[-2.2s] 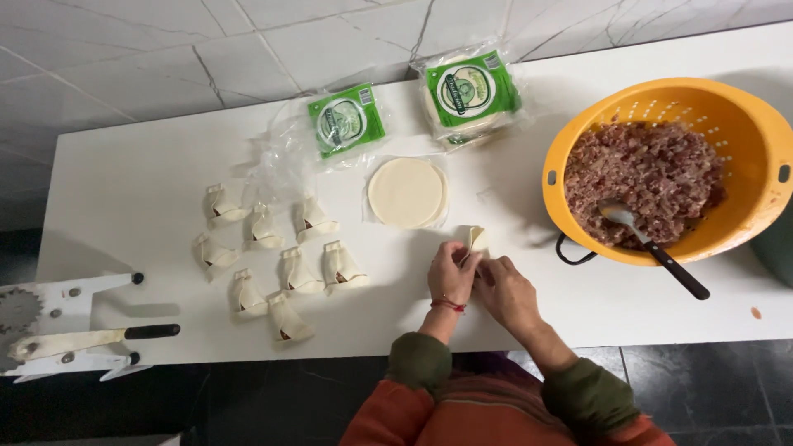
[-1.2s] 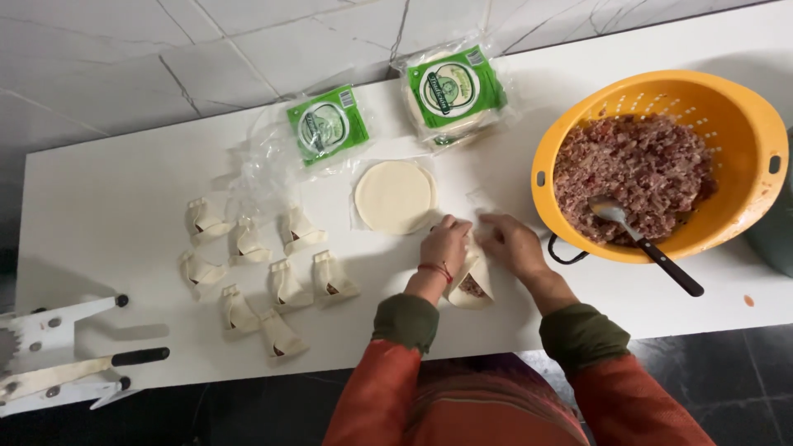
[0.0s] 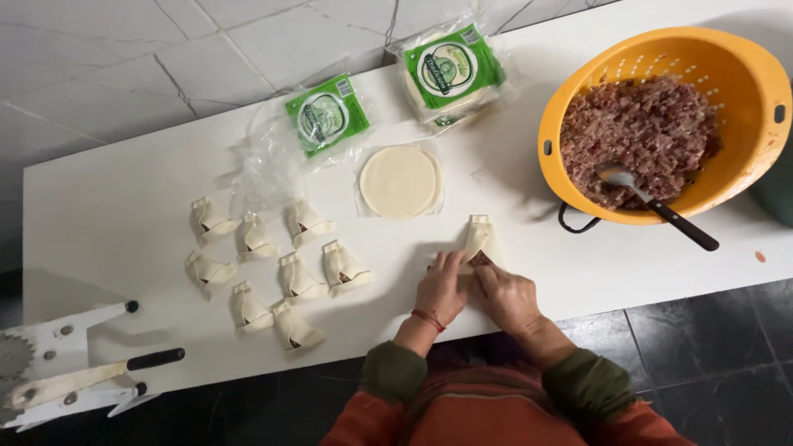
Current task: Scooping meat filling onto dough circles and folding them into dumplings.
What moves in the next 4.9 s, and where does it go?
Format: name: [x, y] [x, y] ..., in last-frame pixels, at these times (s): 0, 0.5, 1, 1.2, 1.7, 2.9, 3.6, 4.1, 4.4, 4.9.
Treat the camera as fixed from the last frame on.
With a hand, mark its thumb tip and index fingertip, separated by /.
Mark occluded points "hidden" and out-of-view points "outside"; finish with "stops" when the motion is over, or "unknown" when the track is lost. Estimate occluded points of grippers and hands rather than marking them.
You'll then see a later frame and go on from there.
folded meat dumpling: [481, 248] [478, 241] [481, 247] [478, 249] [486, 237] [353, 312] stops
dough circle for a meat dumpling: [399, 181] [399, 181] [399, 181] [399, 181] [399, 181] [399, 181] [400, 181] [406, 175] [416, 176] [521, 205]
left hand: [463, 282]/[463, 250] [468, 266]/[471, 259] [462, 268]/[449, 256] [463, 271]/[449, 252] [485, 230]/[472, 228] [377, 204]/[352, 194] [370, 197]/[367, 196] [388, 189]/[391, 186] [366, 193]/[369, 194] [387, 198]/[376, 189]
right hand: [474, 280]/[478, 273] [502, 268]/[499, 259] [500, 269]/[509, 257] [499, 272]/[506, 260] [501, 251]/[497, 241] [473, 248]/[468, 240] [402, 207]/[403, 198] [389, 189]/[393, 176] [427, 158]/[429, 157] [529, 193]/[524, 185]

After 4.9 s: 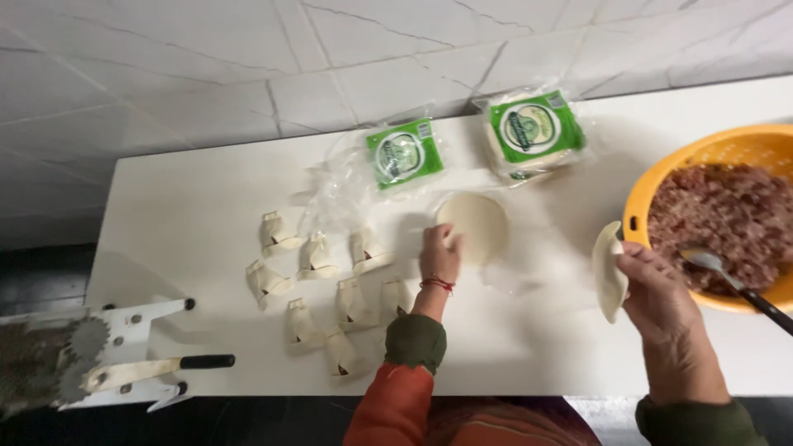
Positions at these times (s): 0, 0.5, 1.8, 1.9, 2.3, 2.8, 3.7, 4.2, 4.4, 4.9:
dough circle for a meat dumpling: [608, 270] [712, 326] [611, 336] [602, 332] [602, 332] [602, 332] [602, 332] [602, 332] [602, 332] [576, 324]
metal spoon with black handle: [741, 287] hidden outside outside outside [789, 281] outside outside outside [630, 353]
left hand: [462, 238]/[453, 228] [529, 251]/[537, 235] [618, 341]/[611, 286] [666, 307]/[635, 257] [697, 272]/[656, 229] [695, 273]/[659, 227] [713, 267]/[676, 243] [739, 261]/[690, 255] [644, 261]/[621, 259] [544, 316]/[541, 309]
right hand: [622, 260]/[617, 251] [687, 339]/[696, 312] outside outside outside outside outside outside/[790, 309] outside [635, 376]/[636, 354]

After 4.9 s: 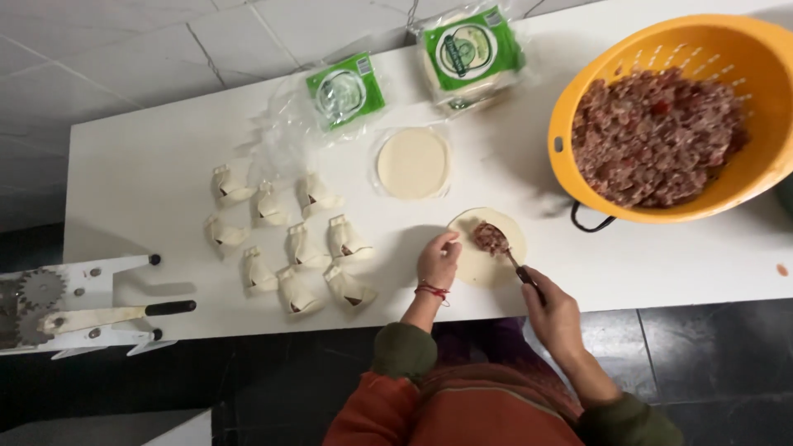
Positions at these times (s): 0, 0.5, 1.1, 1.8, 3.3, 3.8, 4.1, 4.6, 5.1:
dough circle for a meat dumpling: [486, 248] [481, 250] [479, 245] [480, 249] [475, 248] [484, 250] [490, 248] [500, 256] [500, 256]
metal spoon with black handle: [517, 266] [499, 281] [510, 280] [655, 205] [506, 273] [523, 288] [646, 238] [635, 204] [621, 218]
left hand: [457, 244]/[457, 238] [463, 238]/[459, 236] [464, 251]/[456, 244] [576, 202]/[534, 169] [472, 271]/[452, 242] [466, 262]/[456, 241] [483, 266]/[484, 256] [584, 199]/[560, 161] [511, 195]/[490, 173]
right hand: [525, 287]/[527, 268] [511, 311]/[508, 288] [529, 309]/[526, 288] [678, 233]/[683, 214] [521, 298]/[515, 277] [546, 310]/[539, 291] [646, 260]/[651, 239] [646, 216]/[647, 199] [656, 238]/[640, 234]

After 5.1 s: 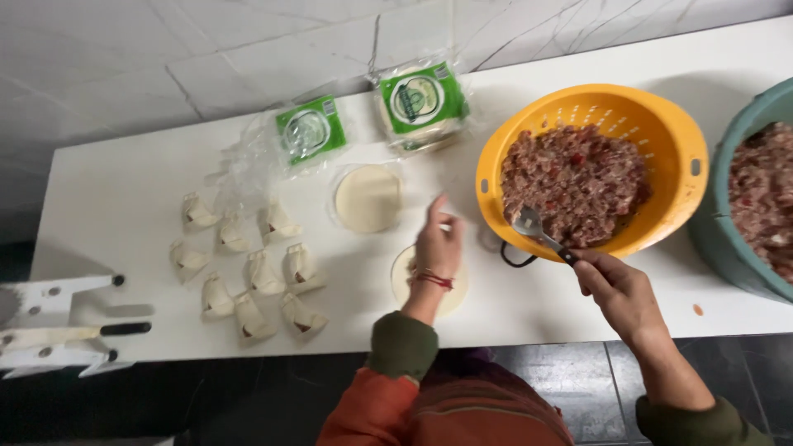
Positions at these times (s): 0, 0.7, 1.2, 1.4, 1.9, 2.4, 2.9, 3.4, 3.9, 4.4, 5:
dough circle for a meat dumpling: [429, 279] [424, 268] [427, 268] [426, 269] [422, 271] [420, 271] [421, 265] [426, 267] [424, 280] [423, 267] [415, 269]
metal spoon with black handle: [556, 245] [439, 281] [581, 226] [575, 232] stops
left hand: [459, 219]/[442, 198] [409, 264]/[406, 262] [408, 263]/[408, 258] [392, 270]/[385, 259] [394, 266]/[386, 259] [400, 265]/[397, 260] [414, 265]/[409, 262] [424, 267]/[422, 261] [417, 243]/[423, 242] [410, 286]/[405, 259] [401, 288]/[405, 276]
right hand: [581, 265]/[571, 261] [454, 300]/[449, 282] [591, 255]/[594, 235] [578, 257]/[586, 232] [448, 262]/[462, 252] [436, 270]/[446, 266] [424, 250]/[433, 248] [413, 243]/[434, 236] [431, 247]/[430, 241] [437, 304]/[436, 295] [418, 298]/[423, 274]

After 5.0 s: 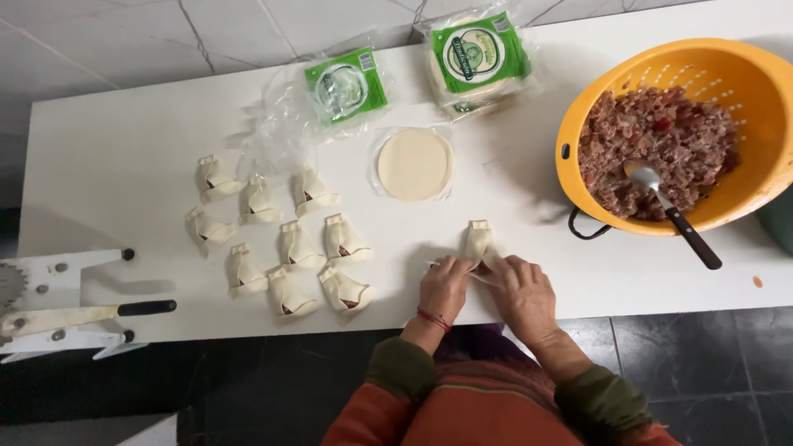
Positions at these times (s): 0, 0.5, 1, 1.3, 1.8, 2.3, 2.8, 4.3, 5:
dough circle for a meat dumpling: [481, 251] [480, 249] [480, 251] [479, 248] [479, 243] [259, 276] [234, 303] [231, 312] [231, 312]
dough circle: [415, 164] [415, 164] [415, 164] [415, 164] [415, 164] [415, 164] [415, 164] [472, 149] [503, 234]
clear plastic separator sheet: hidden hidden hidden hidden hidden hidden hidden [362, 151] [271, 92]
left hand: [464, 273]/[471, 259] [465, 265]/[455, 261] [462, 273]/[449, 260] [471, 254]/[459, 244] [482, 239]/[469, 234] [233, 268]/[252, 267] [218, 293]/[189, 299] [364, 164]/[362, 164] [285, 115]/[286, 111]
right hand: [490, 283]/[497, 257] [498, 271]/[511, 265] [503, 275]/[514, 269] [498, 271]/[503, 256] [501, 246]/[496, 242] [532, 180]/[521, 190] [485, 212]/[489, 212] [496, 138]/[494, 132] [492, 233]/[487, 228]

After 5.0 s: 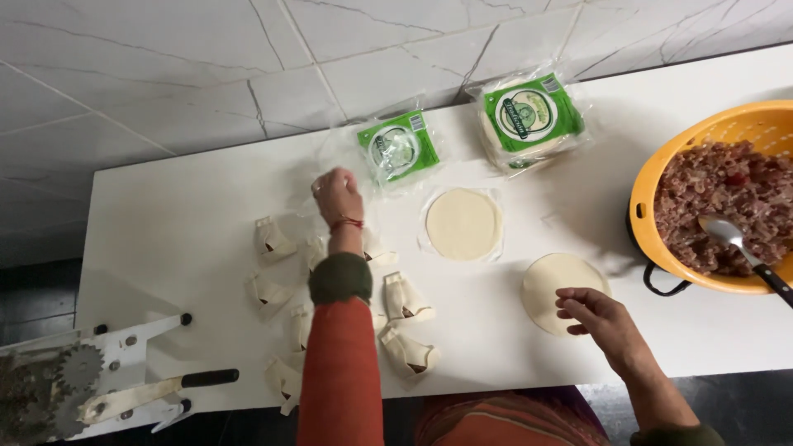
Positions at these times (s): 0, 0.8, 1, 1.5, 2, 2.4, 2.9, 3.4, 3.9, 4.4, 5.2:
dough circle: [462, 223] [462, 223] [462, 223] [481, 231] [526, 229] [492, 250] [506, 240] [543, 251] stops
metal spoon with black handle: [755, 263] [755, 263] [755, 263] [755, 263] [755, 263] [755, 263] [782, 270] outside outside [774, 240] [740, 259]
clear plastic separator sheet: [462, 225] [466, 232] [467, 232] [472, 224] [342, 176] hidden hidden hidden hidden hidden hidden
left hand: [349, 181]/[350, 178] [433, 243]/[432, 243] [431, 242]/[429, 242] [465, 242]/[460, 243] [355, 187]/[357, 186] [368, 211]/[331, 196] [547, 284]/[546, 253] [707, 264]/[667, 228] [704, 254]/[667, 220] [710, 250]/[672, 216] [717, 253]/[678, 216]
right hand: [568, 302]/[559, 295] [519, 291]/[510, 287] [512, 283]/[505, 276] [495, 269]/[504, 245] [555, 236]/[548, 235] [489, 328]/[473, 306] [778, 316]/outside outside outside outside outside/[786, 292]

